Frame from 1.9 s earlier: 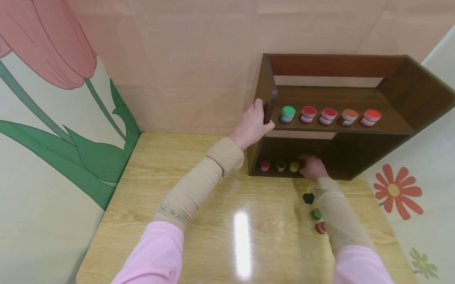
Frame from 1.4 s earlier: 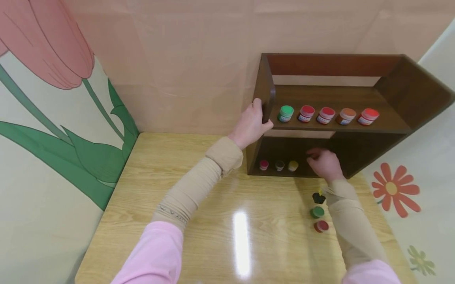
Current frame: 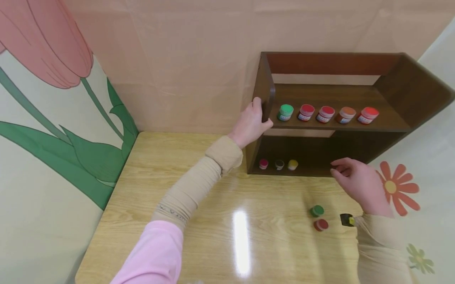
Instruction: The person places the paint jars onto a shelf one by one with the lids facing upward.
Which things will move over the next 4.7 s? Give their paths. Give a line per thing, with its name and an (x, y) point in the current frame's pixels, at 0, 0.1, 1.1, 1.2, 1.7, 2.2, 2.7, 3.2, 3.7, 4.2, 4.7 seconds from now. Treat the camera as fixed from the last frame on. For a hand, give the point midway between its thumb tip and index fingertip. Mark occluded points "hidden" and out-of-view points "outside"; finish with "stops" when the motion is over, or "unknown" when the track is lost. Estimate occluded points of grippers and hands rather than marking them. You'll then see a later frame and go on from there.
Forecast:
small paint jar with dark red lid: (321, 225) (321, 225) (321, 225) (322, 225) (322, 224) (324, 224) (331, 217) (332, 208) (333, 197) (332, 192) (331, 185)
right hand: (344, 169) (343, 173) (332, 225) (332, 226) (331, 226) (332, 227) (339, 220) (342, 211) (343, 203) (343, 198) (340, 188)

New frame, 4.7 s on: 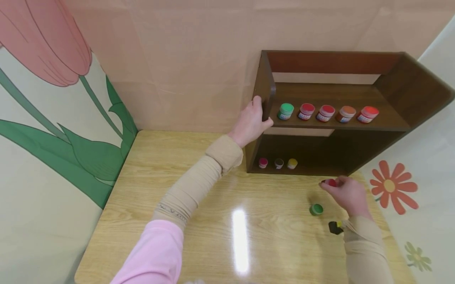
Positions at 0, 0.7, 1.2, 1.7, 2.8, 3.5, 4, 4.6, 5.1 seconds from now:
small paint jar with dark red lid: (331, 184) (329, 173) (325, 164) (322, 156) (312, 160) (310, 162) stops
right hand: (339, 187) (337, 175) (333, 165) (328, 157) (318, 160) (316, 164) (317, 165) (320, 165) (333, 155)

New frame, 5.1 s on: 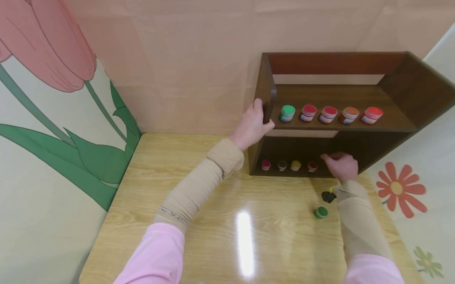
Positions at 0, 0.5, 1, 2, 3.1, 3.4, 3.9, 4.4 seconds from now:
right hand: (337, 157) (345, 151) (355, 152) (359, 186) (334, 210) (331, 211) stops

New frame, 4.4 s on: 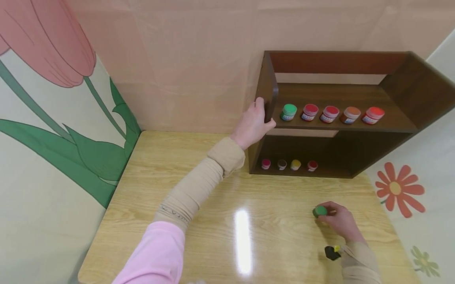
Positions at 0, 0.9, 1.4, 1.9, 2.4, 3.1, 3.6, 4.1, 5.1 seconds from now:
small paint jar with dark green lid: (320, 211) (325, 202) (328, 194) (333, 183) (339, 170) (345, 156) (342, 150) (339, 152) (329, 166)
right hand: (330, 213) (336, 203) (339, 197) (345, 186) (349, 172) (353, 156) (351, 151) (349, 154) (338, 168)

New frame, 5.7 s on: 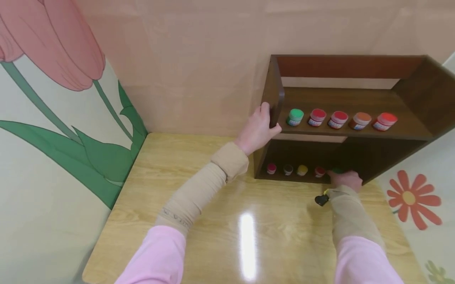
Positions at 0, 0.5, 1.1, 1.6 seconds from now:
right hand: (349, 175) (358, 166) (365, 154) unknown

